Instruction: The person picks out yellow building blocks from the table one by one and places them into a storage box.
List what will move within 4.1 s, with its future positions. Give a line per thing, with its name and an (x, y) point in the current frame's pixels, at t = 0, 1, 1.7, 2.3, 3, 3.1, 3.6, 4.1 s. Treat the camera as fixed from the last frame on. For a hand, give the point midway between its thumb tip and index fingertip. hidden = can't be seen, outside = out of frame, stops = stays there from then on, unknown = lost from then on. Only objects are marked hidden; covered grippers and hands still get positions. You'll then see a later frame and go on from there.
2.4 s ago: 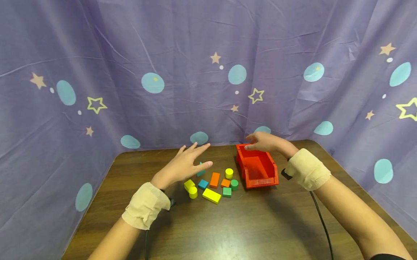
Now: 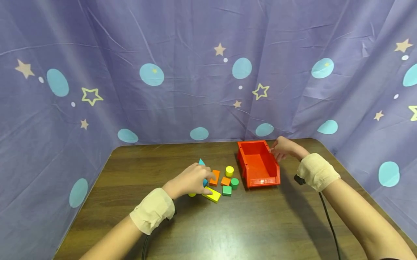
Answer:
yellow rectangular block: (212, 195) (212, 195) (214, 195) (213, 194) (220, 175) (223, 171) (242, 149) (251, 139)
left hand: (208, 189) (208, 197) (207, 198) (208, 197) (214, 179) (216, 174) (236, 150) (246, 139)

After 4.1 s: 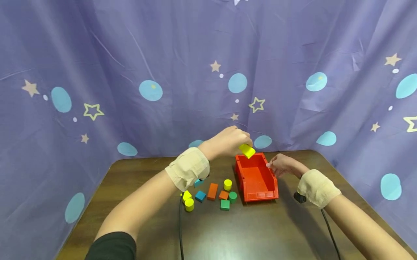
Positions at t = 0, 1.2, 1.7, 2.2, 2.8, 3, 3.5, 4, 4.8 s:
yellow rectangular block: (247, 150) (255, 158) (260, 163) (259, 168) (259, 175) (257, 178) stops
left hand: (242, 150) (250, 156) (254, 161) (255, 165) (257, 169) (257, 169) (256, 168) (258, 168) (246, 154)

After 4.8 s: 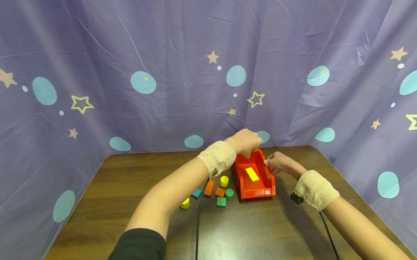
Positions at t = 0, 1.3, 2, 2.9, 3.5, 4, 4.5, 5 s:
left hand: (244, 151) (212, 162) (189, 190) (181, 200) (181, 203) stops

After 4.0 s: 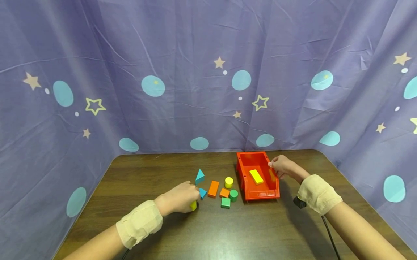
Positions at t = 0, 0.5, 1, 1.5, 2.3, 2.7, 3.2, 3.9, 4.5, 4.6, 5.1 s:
yellow cylinder block: (194, 205) (195, 206) (196, 203) (203, 184) (238, 157) (246, 152) (251, 150) (256, 155) (254, 159) (254, 159) (254, 162)
left hand: (188, 205) (188, 206) (188, 203) (197, 186) (232, 160) (240, 155) (246, 150) (249, 154) stops

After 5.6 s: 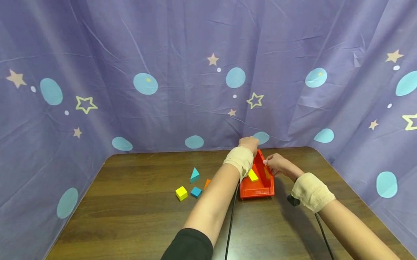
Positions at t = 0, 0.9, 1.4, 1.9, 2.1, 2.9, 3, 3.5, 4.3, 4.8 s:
left hand: (250, 152) (251, 157) (254, 156) (256, 156) (256, 156) (255, 158) (254, 159) (254, 162) (253, 160) (252, 159)

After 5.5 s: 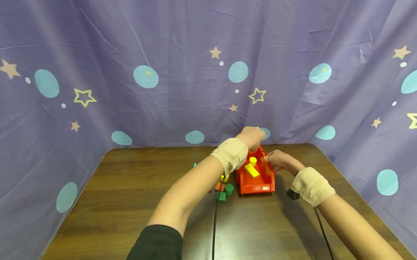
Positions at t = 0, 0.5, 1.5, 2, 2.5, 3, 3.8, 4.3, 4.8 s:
left hand: (251, 144) (246, 143) (223, 159) (207, 167) (189, 178) (178, 186) stops

